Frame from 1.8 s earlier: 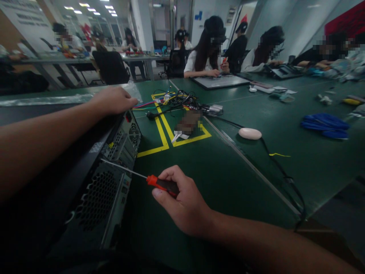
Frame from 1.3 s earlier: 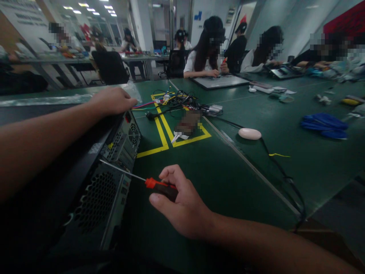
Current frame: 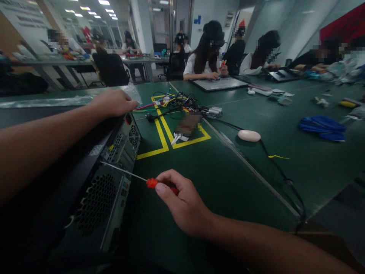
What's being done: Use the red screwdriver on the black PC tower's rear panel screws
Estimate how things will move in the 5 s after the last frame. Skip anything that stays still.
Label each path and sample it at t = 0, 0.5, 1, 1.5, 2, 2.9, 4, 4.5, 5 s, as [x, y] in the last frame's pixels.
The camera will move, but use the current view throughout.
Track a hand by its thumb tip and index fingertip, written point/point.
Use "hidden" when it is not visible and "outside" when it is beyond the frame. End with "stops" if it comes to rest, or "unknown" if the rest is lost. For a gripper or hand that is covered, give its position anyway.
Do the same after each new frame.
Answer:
right hand: [155, 187]/[155, 187] [155, 195]/[159, 188] [156, 189]/[157, 189] [153, 200]/[158, 188] [154, 197]/[159, 189] [153, 198]/[158, 187] [155, 189]/[156, 188] [155, 190]/[156, 185] [156, 194]/[158, 187]

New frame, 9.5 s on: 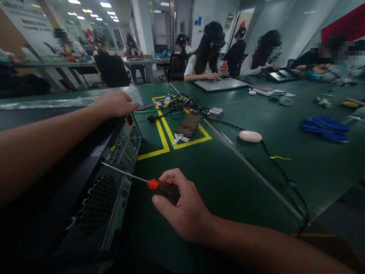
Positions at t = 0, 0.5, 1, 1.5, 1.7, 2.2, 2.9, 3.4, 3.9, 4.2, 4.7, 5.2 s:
right hand: [155, 198]/[158, 187] [156, 197]/[159, 189] [155, 197]/[159, 190] [155, 197]/[159, 190] [155, 197]/[159, 190] [156, 190]/[156, 191] [156, 198]/[158, 192] [156, 197]/[158, 191] [157, 193]/[156, 190] [156, 190]/[153, 192] [157, 198]/[159, 191] [156, 197]/[159, 190]

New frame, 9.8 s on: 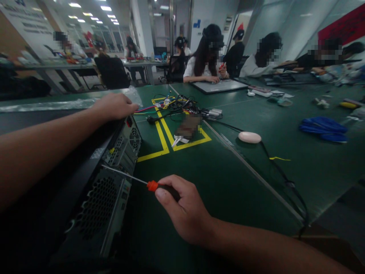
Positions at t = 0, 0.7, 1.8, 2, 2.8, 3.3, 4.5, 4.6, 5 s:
right hand: [157, 191]/[154, 194] [155, 200]/[158, 193] [152, 204]/[157, 189] [155, 200]/[159, 193] stops

